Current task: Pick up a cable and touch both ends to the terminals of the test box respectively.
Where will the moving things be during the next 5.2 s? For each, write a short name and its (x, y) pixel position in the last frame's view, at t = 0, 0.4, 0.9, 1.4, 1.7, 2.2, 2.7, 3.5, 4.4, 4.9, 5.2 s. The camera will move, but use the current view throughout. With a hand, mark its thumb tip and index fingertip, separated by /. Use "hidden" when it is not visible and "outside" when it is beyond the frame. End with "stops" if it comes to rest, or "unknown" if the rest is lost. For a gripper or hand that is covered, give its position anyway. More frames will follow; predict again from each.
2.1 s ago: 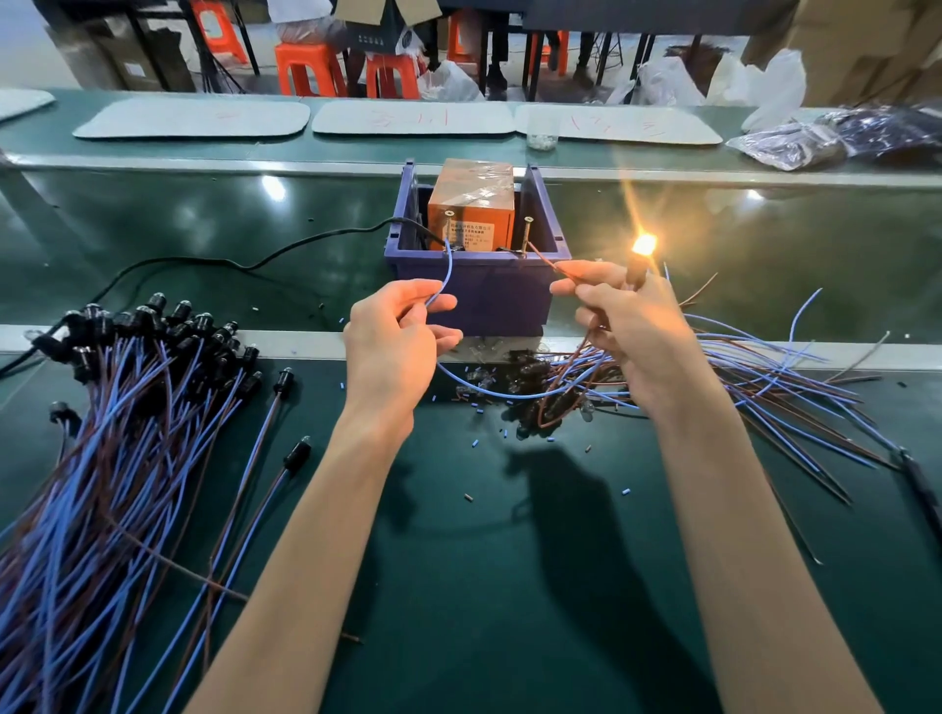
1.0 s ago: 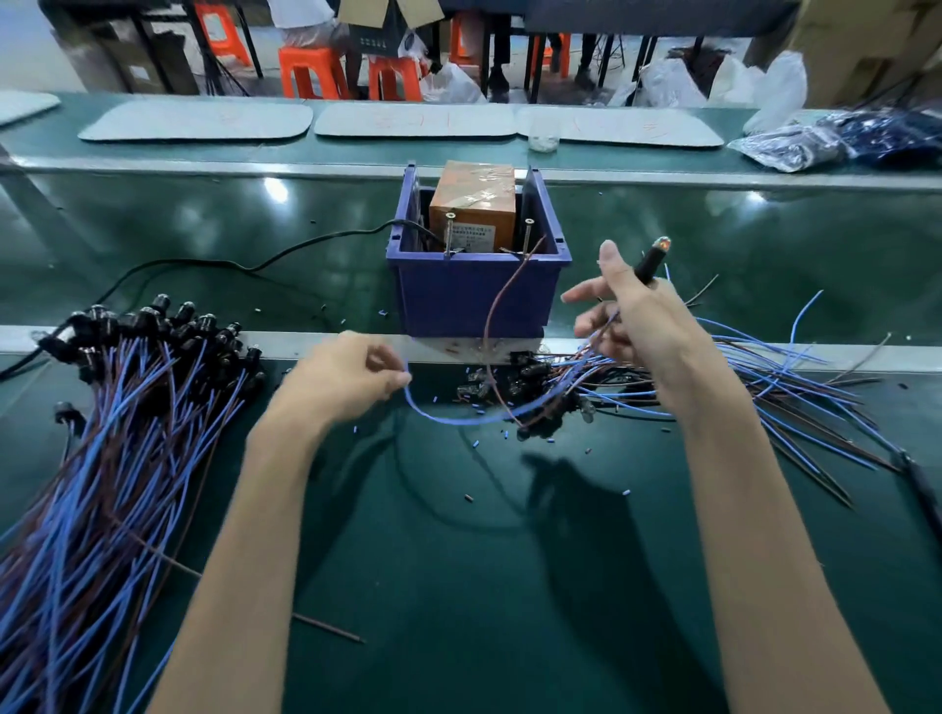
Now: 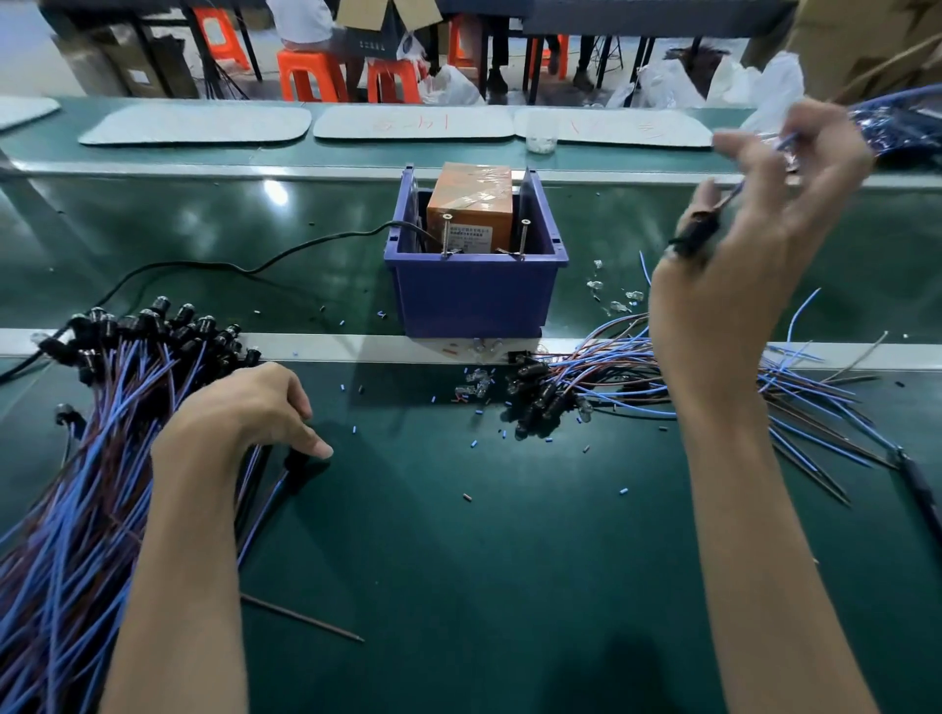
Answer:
blue and brown cable with bulb: (839, 115) (696, 407) hidden hidden hidden hidden hidden hidden hidden hidden hidden
blue and brown cable with bulb: (253, 533) (252, 533) (392, 464) (506, 302) (474, 321) (502, 318) (508, 341) (544, 408) (541, 386) stops
left hand: (330, 459)/(303, 424) (322, 458)/(302, 431) (455, 327)/(436, 315) (508, 286)/(543, 302) (423, 332)/(460, 327) (368, 292)/(375, 281) (420, 256)/(412, 249) (511, 314)/(499, 309) (432, 310)/(436, 278) (421, 316)/(438, 285) (421, 323)/(443, 286)
right hand: (727, 199)/(722, 150) (576, 355)/(579, 372) (488, 358)/(469, 336) (542, 254)/(523, 264) (580, 212)/(551, 240) (637, 200)/(606, 230) (625, 201)/(597, 209) (535, 274)/(538, 284) (583, 281)/(559, 261) (586, 285)/(558, 266) (581, 289)/(554, 273)

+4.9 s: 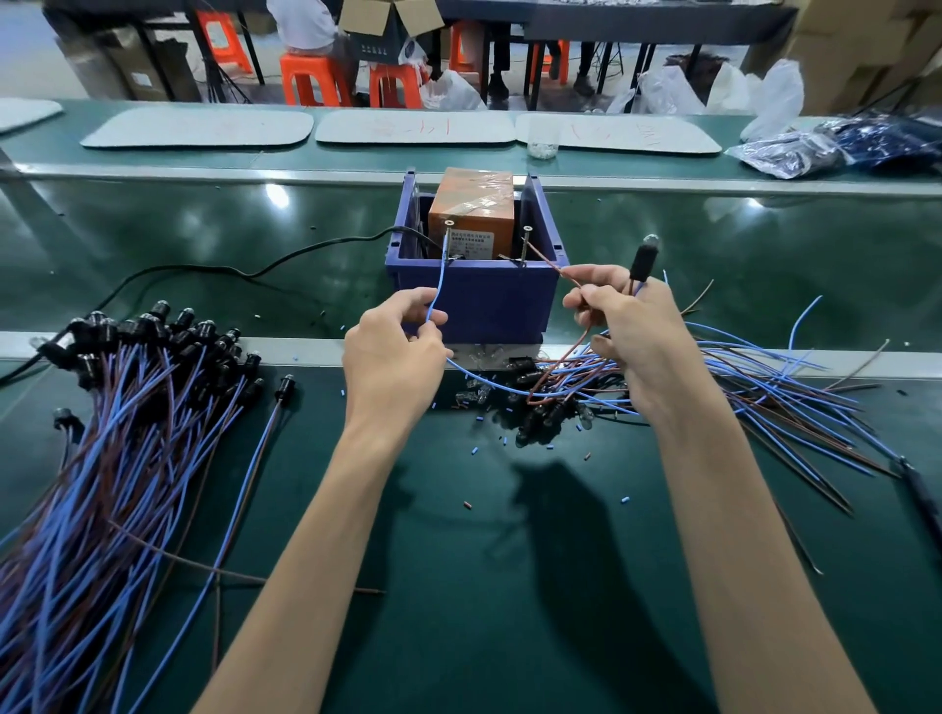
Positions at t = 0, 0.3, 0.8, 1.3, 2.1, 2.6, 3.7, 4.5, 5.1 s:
blue and brown cable with bulb: (542, 395) (540, 396) (545, 399) (548, 401) (547, 398) (540, 391) (540, 385) (533, 404) (539, 251)
left hand: (422, 323)/(439, 291) (422, 330)/(444, 292) (425, 335)/(453, 299) (427, 337)/(460, 302) (425, 324)/(444, 291) (409, 321)/(420, 290) (396, 314)/(400, 280) (395, 320)/(410, 294) (330, 390)/(308, 368)
right hand: (588, 292)/(560, 273) (583, 296)/(556, 280) (583, 298)/(556, 286) (583, 299)/(551, 290) (581, 298)/(553, 290) (580, 300)/(548, 291) (578, 297)/(546, 291) (572, 274)/(537, 301) (665, 197)/(621, 225)

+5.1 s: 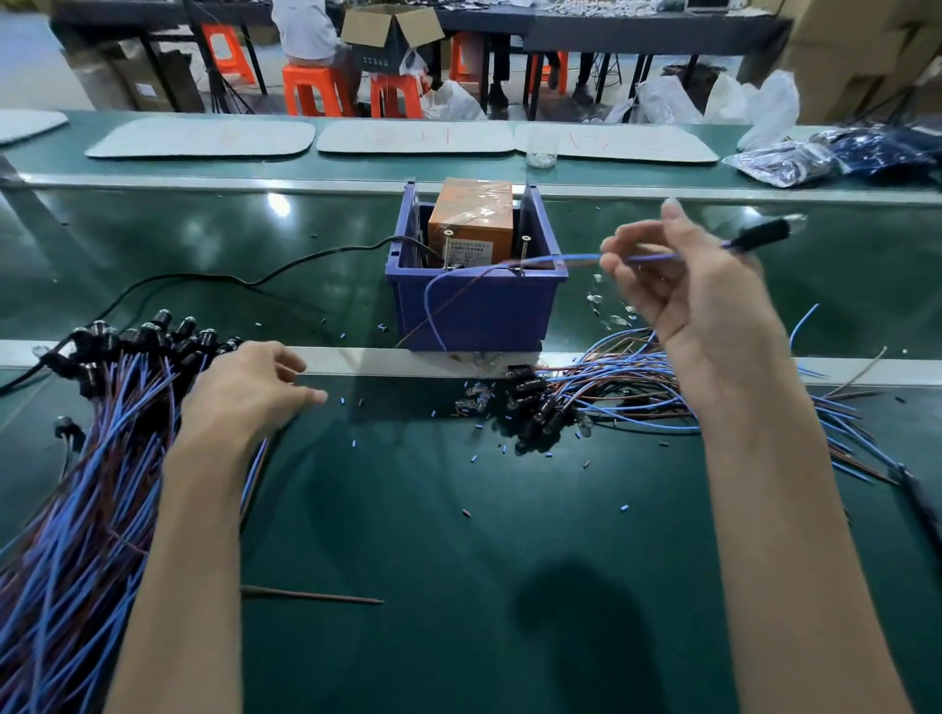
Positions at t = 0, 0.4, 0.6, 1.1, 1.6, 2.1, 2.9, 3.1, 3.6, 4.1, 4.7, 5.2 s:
blue and brown cable with bulb: (537, 261) (791, 177) (690, 211) (710, 436) hidden hidden hidden hidden hidden hidden hidden hidden
blue and brown cable with bulb: (250, 483) (253, 475) (255, 472) (271, 461) (360, 504) (478, 359) (533, 392) (539, 401) (536, 439) (537, 432) (531, 424) (533, 394)
left hand: (330, 398)/(309, 376) (323, 424)/(306, 391) (313, 416)/(285, 380) (317, 406)/(303, 390) (504, 342)/(518, 293) (462, 327)/(507, 346) (392, 312)/(417, 293) (427, 304)/(445, 298) (513, 303)/(514, 304) (494, 286)/(495, 292) (454, 302)/(456, 306) (415, 309)/(422, 284)
right hand: (662, 208)/(619, 235) (746, 179)/(736, 146) (639, 243)/(643, 208) (580, 369)/(576, 382) (495, 348)/(474, 350) (591, 231)/(566, 258) (609, 242)/(599, 256) (638, 244)/(618, 226) (512, 294)/(503, 322) (482, 351)/(487, 347) (546, 294)/(537, 290) (581, 293)/(569, 280)

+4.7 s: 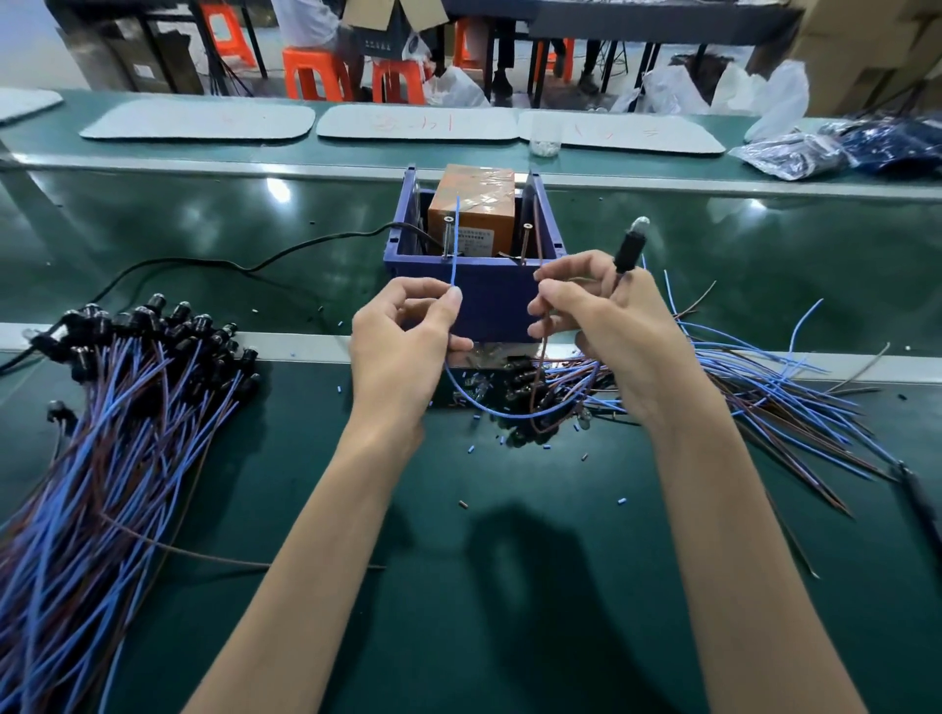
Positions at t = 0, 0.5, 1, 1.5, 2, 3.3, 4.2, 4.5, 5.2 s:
blue and brown cable with bulb: (530, 415) (533, 385) (534, 394) (532, 396) (536, 397) (526, 428) (826, 99) (714, 217) (688, 396)
left hand: (453, 290)/(455, 294) (413, 297)/(421, 272) (423, 298)/(435, 272) (423, 302)/(444, 277) (426, 304)/(448, 282) (413, 360)/(433, 359) (281, 388)/(279, 356) (274, 392)/(276, 359) (257, 397)/(280, 359)
right hand: (548, 283)/(539, 279) (583, 283)/(571, 269) (585, 290)/(567, 274) (588, 294)/(568, 280) (588, 294)/(567, 285) (605, 247)/(567, 310) (703, 198)/(698, 147) (616, 289)/(614, 253) (575, 380)/(543, 349)

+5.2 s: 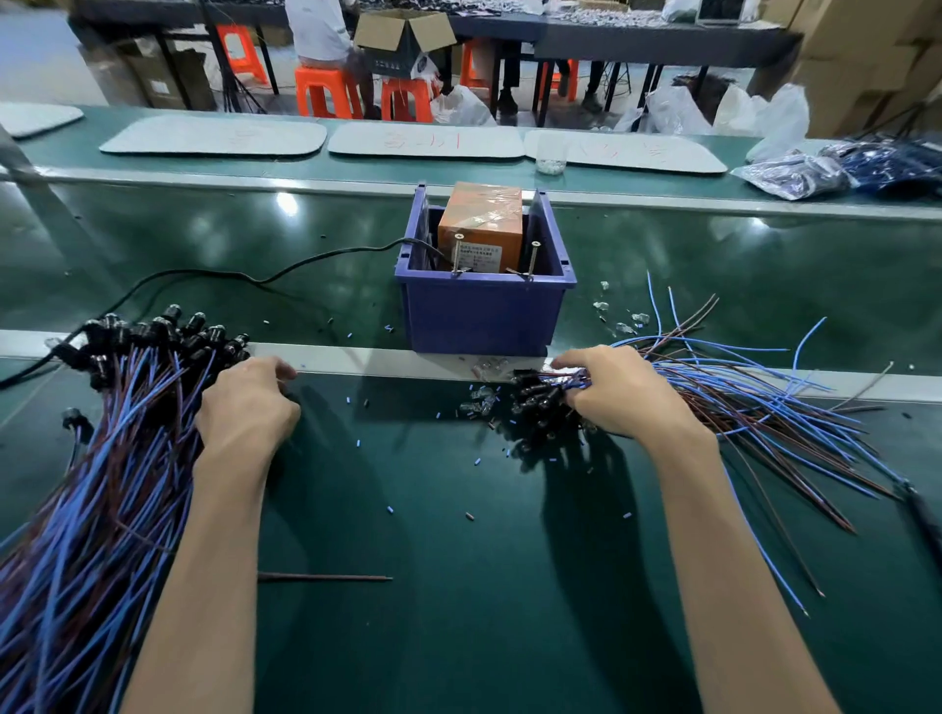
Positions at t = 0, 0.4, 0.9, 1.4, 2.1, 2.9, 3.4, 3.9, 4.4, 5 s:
blue and brown cable with bulb: hidden (244, 452) (356, 483) (493, 337) (553, 416) (566, 430) (557, 401) stops
left hand: (267, 407)/(290, 369) (348, 354)/(376, 318) (545, 295)/(544, 269) (418, 338)/(459, 332) (511, 300)/(510, 287) (475, 313)/(470, 271) (426, 319)/(429, 296) (420, 323)/(434, 302) (429, 329)/(446, 310) (427, 334)/(449, 313)
right hand: (580, 394)/(548, 363) (557, 390)/(559, 370) (490, 341)/(478, 347) (605, 221)/(572, 253) (606, 240)/(583, 258) (585, 271)/(572, 279) (594, 308)/(574, 283) (576, 317)/(548, 302) stops

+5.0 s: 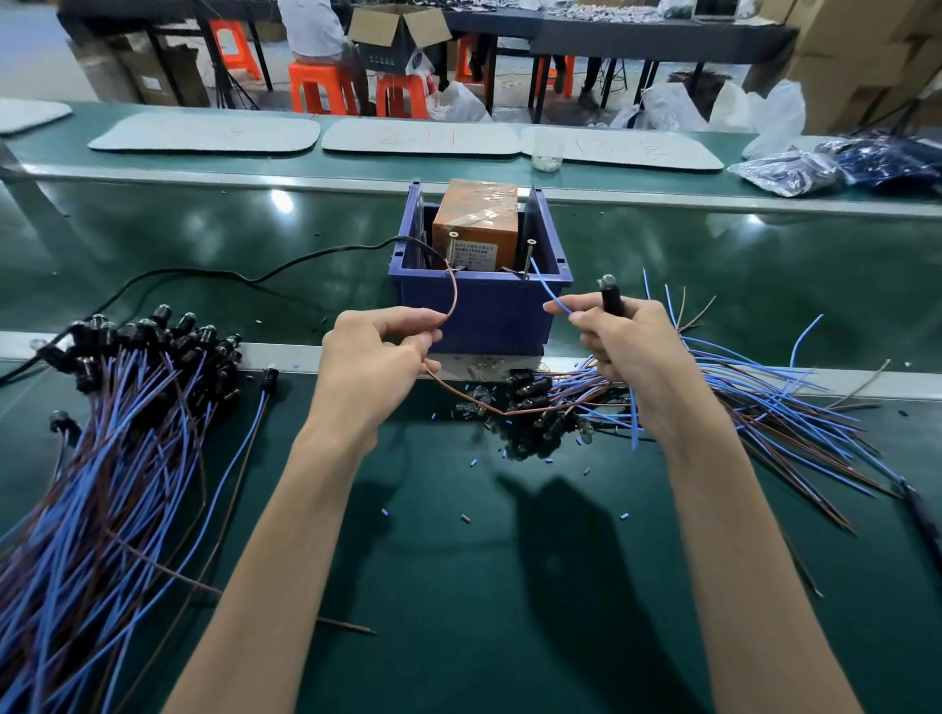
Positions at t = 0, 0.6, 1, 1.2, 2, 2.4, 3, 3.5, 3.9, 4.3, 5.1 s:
blue and brown cable with bulb: (559, 408) (560, 409) (561, 409) (560, 409) (701, 271) (670, 270) hidden hidden hidden hidden hidden
blue and brown cable with bulb: (209, 524) (209, 524) (209, 524) (209, 524) (229, 510) (237, 504) (241, 490) (470, 349) (465, 339) (530, 401) (564, 448)
left hand: (423, 334)/(445, 313) (428, 334)/(449, 309) (427, 334)/(449, 310) (428, 334)/(450, 313) (291, 396)/(294, 360) (291, 401)/(291, 359) (364, 366)/(364, 359) (470, 280)/(517, 302) (361, 324)/(397, 315) (485, 288)/(495, 273) (526, 321)/(515, 326)
right hand: (575, 317)/(546, 307) (576, 314)/(546, 307) (577, 317)/(548, 309) (578, 315)/(547, 310) (842, 183)/(801, 202) (637, 285)/(624, 254) (543, 349)/(527, 326) (552, 271)/(534, 290) (582, 255)/(562, 296) (605, 247)/(579, 272) (557, 282)/(556, 298)

